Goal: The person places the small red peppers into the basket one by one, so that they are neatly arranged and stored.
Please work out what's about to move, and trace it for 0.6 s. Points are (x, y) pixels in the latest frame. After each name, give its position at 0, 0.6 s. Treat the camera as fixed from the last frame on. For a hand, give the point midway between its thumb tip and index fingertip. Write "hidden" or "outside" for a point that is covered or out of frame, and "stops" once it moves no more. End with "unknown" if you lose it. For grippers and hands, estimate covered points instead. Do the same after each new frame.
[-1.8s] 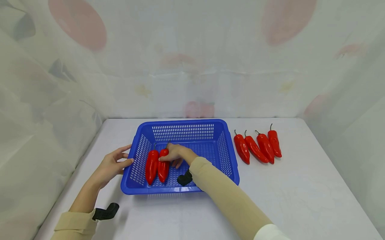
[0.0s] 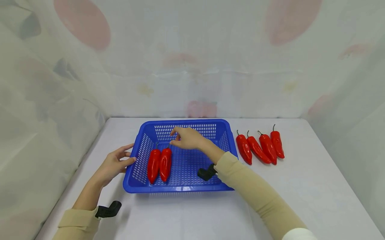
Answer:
right hand: (166, 140) (177, 130)

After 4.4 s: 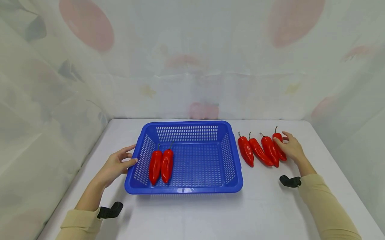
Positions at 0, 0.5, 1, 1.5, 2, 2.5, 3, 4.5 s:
red pepper: (280, 147) (279, 146) (280, 146) (280, 146) (280, 143) (276, 138) (267, 132) (241, 120)
right hand: (277, 136) (276, 138) (276, 139) (276, 139) (277, 135) (271, 128) (263, 124) (237, 111)

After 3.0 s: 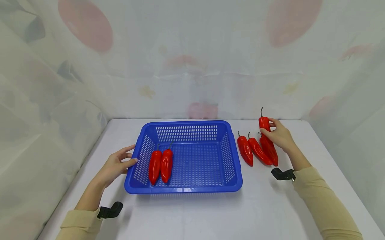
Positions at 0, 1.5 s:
red pepper: (266, 132) (240, 121)
right hand: (262, 124) (236, 111)

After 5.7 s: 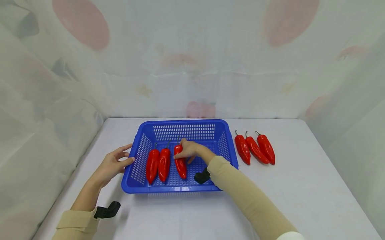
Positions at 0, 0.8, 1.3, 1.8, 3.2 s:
right hand: (172, 153) (169, 155) (169, 155) (170, 156) (174, 144)

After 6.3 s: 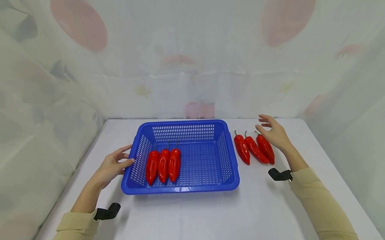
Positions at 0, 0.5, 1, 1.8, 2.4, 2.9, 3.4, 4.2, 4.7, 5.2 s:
red pepper: (266, 149) (266, 149) (266, 149) (266, 148) (266, 148) (266, 148) (267, 146) (265, 141) (262, 137) (258, 133)
right hand: (256, 122) (262, 129) (263, 133) (262, 139) (260, 140) (261, 140) (261, 138) (259, 133) (257, 129) (253, 123)

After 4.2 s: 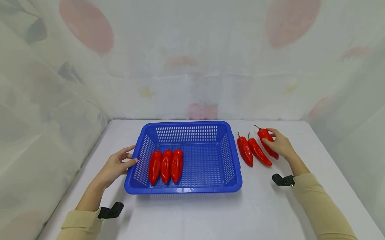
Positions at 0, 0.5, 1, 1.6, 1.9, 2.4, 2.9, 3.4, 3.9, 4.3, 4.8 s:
red pepper: (268, 143) (266, 139) (261, 135) (253, 129) (247, 126) (240, 125) (233, 127) (225, 128) (217, 131) (209, 135) (201, 141)
right hand: (262, 135) (260, 131) (256, 125) (248, 119) (242, 116) (236, 115) (228, 115) (219, 116) (210, 120) (202, 125) (195, 130)

